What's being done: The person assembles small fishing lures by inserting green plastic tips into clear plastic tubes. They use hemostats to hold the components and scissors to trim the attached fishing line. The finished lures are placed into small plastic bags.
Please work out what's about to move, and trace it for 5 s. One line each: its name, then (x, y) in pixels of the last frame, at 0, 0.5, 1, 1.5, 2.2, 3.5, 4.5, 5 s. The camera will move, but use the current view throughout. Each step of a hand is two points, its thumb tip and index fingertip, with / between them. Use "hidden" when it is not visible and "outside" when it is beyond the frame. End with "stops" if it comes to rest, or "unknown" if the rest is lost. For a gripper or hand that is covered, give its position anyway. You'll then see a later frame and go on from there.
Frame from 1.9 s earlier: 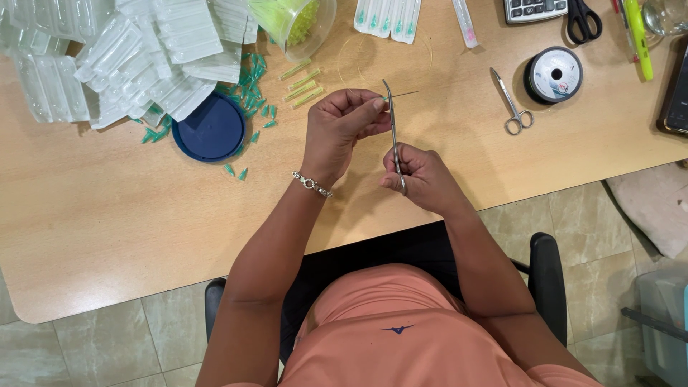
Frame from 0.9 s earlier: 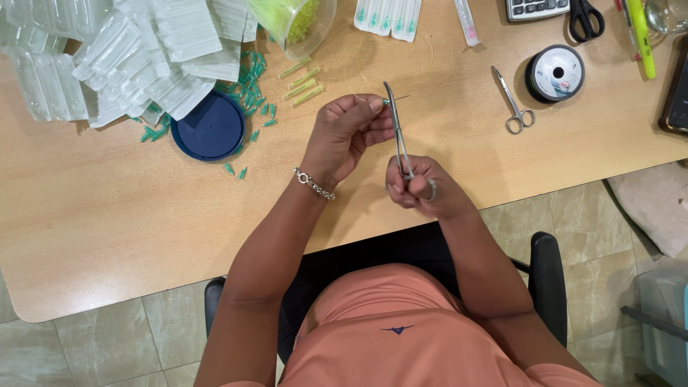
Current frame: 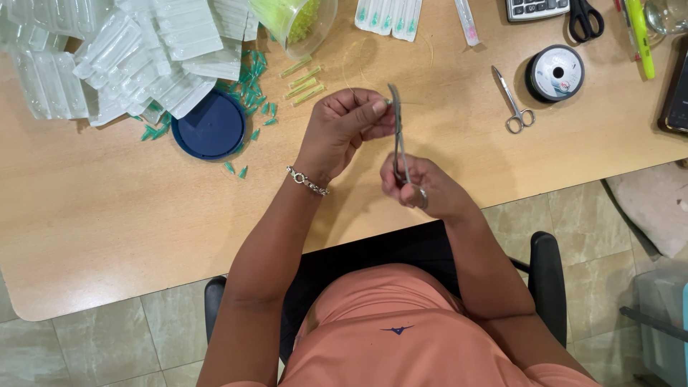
steel hemostat: (401, 148) (373, 160) (376, 162) (376, 165) (376, 165) (376, 165) (372, 166) (405, 139)
needle with green hub: (390, 102) (371, 80) (386, 90) (403, 123) hidden hidden hidden hidden
thin yellow fishing line: hidden hidden hidden hidden hidden (350, 114) (347, 92) (357, 97)
left hand: (384, 105)/(384, 103) (361, 84)/(363, 83) (373, 95)/(376, 95) (402, 128)/(401, 130) (197, 119)/(195, 115) (343, 120)/(348, 113) (348, 103)/(350, 97) (361, 111)/(360, 102)
right hand: (403, 192)/(388, 185) (397, 180)/(396, 156) (396, 170)/(390, 157) (413, 121)/(414, 118) (586, 16)/(590, 17) (356, 106)/(359, 104) (406, 181)/(398, 153) (419, 193)/(391, 171)

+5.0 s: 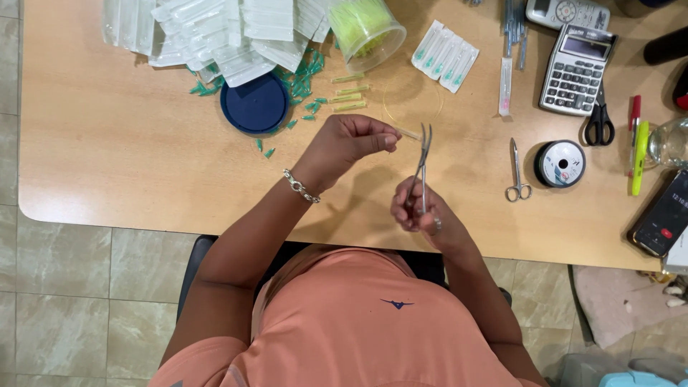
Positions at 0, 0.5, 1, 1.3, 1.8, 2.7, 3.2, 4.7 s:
steel hemostat: (421, 175) (411, 171) (411, 172) (411, 172) (410, 172) (408, 178) (410, 170) (408, 170)
thin yellow fishing line: (397, 129) (403, 144) (404, 148) (404, 149) (404, 148) (395, 131) (385, 142) (382, 143)
left hand: (396, 142)/(397, 134) (401, 149)/(405, 146) (401, 152)/(405, 148) (400, 151)/(406, 147) (399, 152)/(405, 148) (393, 134)/(397, 131) (400, 149)/(402, 146) (397, 152)/(401, 145)
right hand: (418, 225)/(399, 196) (446, 204)/(392, 205) (446, 203)/(397, 211) (446, 203)/(400, 213) (413, 198)/(404, 217) (443, 211)/(391, 218) (455, 197)/(400, 216) (442, 190)/(410, 217)

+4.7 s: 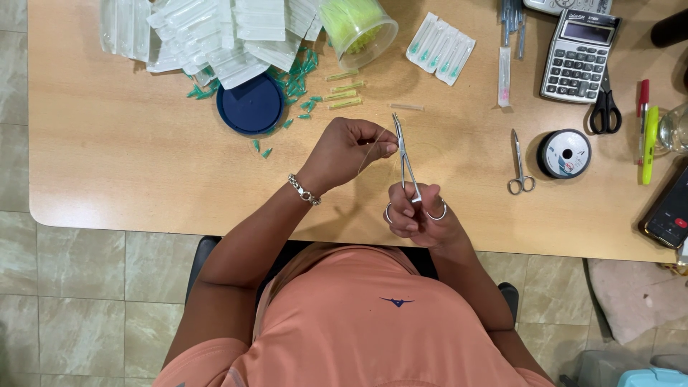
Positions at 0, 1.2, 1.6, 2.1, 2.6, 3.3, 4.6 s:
steel hemostat: (405, 166) (395, 178) (391, 175) (396, 178) stops
thin yellow fishing line: (378, 139) (360, 114) (372, 128) (388, 147) (386, 154) (385, 147) (399, 139)
left hand: (393, 147)/(397, 140) (360, 116)/(359, 108) (369, 137)/(368, 125) (384, 159)/(385, 147) (385, 165)/(385, 156) (386, 143)/(389, 125) (395, 151)/(402, 132)
right hand: (441, 184)/(410, 213) (413, 210)/(416, 173) (408, 186)/(408, 171) (390, 145)/(392, 142) (391, 149)/(390, 152) (393, 158)/(390, 158) (409, 148)/(409, 149)

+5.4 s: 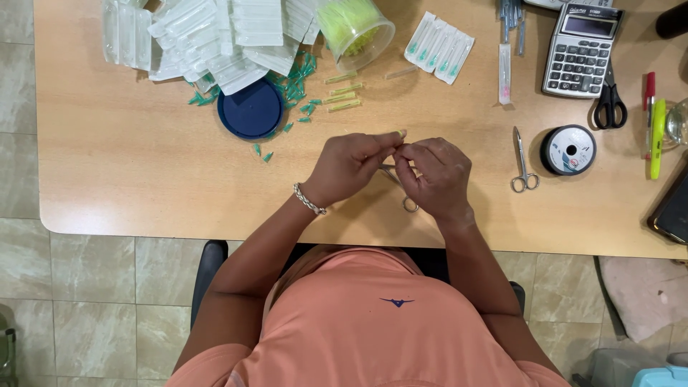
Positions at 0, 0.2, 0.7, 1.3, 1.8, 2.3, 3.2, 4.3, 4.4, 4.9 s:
thin yellow fishing line: (401, 138) (399, 143) (394, 138) (404, 139) (396, 145) (381, 165) (383, 153) (430, 112) (431, 112) (438, 110)
clear plastic tube: (400, 73) (400, 73) (400, 73) (400, 73) (400, 73) (400, 73) (400, 73) (400, 73) (400, 77) (403, 96)
left hand: (393, 150)/(394, 152) (385, 158)/(396, 151) (393, 151)/(396, 131) (393, 150)/(390, 159) (384, 156)/(393, 146) (376, 171)/(379, 142) (387, 157)/(378, 129) (409, 105)/(406, 93) (407, 84)/(407, 75) (394, 101)/(405, 92)
right hand: (400, 148)/(401, 154) (407, 145)/(408, 148) (406, 150)/(402, 155) (408, 150)/(401, 154) (403, 155)/(400, 159) (386, 166)/(391, 168) (379, 160)/(378, 136) (439, 110)/(434, 113) (453, 103)/(448, 106) (443, 105)/(441, 109)

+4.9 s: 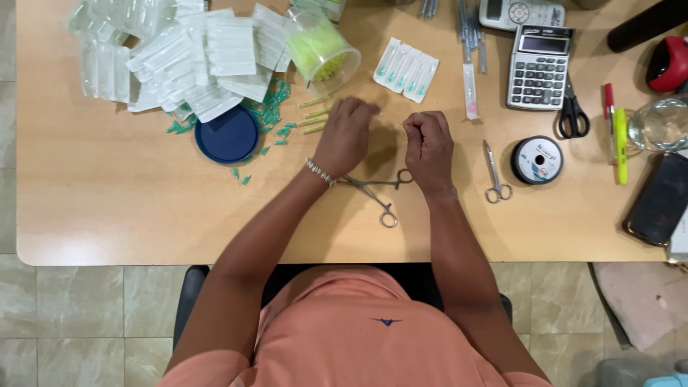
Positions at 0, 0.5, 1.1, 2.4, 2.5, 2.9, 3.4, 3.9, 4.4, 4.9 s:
thin yellow fishing line: (404, 126) (389, 133) (378, 135) (377, 137) (377, 136) (377, 138) (373, 145) stops
clear plastic tube: (371, 114) (373, 134) (371, 135) (369, 138) (369, 138) (371, 137) (369, 145) stops
left hand: (365, 119)/(374, 110) (367, 134)/(378, 131) (367, 136)/(373, 135) (367, 137)/(373, 136) (366, 137)/(373, 134) (362, 135)/(376, 129) (369, 145)/(370, 144) stops
right hand: (409, 121)/(407, 125) (396, 130)/(394, 132) (382, 133)/(384, 136) (387, 133)/(387, 133) (384, 134)/(384, 132) (382, 140)/(384, 131) (379, 145)/(383, 137) (374, 149)/(378, 142) (376, 146)/(379, 143) (378, 143)/(380, 142)

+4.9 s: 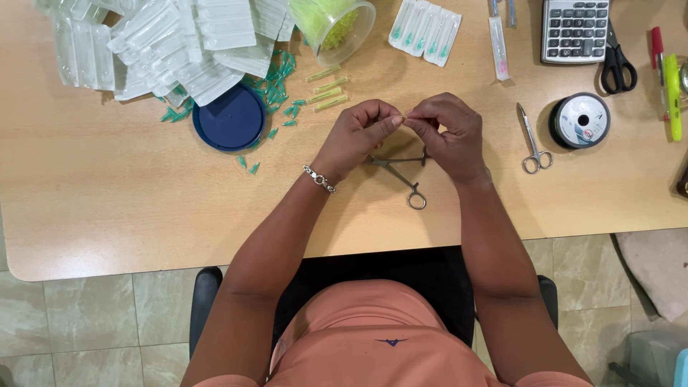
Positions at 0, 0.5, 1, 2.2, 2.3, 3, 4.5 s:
blister strip of green needles: (425, 30) (425, 30) (425, 30) (425, 30) (425, 30) (418, 36) (457, 154)
left hand: (398, 122)/(399, 121) (398, 121)/(398, 120) (393, 115)/(402, 120) (384, 110)/(387, 103) (374, 108)/(376, 99) (349, 106)/(349, 108) (420, 150)/(411, 153)
right hand: (404, 117)/(408, 115) (403, 117)/(405, 118) (405, 115)/(407, 114) (413, 109)/(409, 104) (425, 100)/(420, 94) (406, 64)/(418, 27) (686, 134)/outside

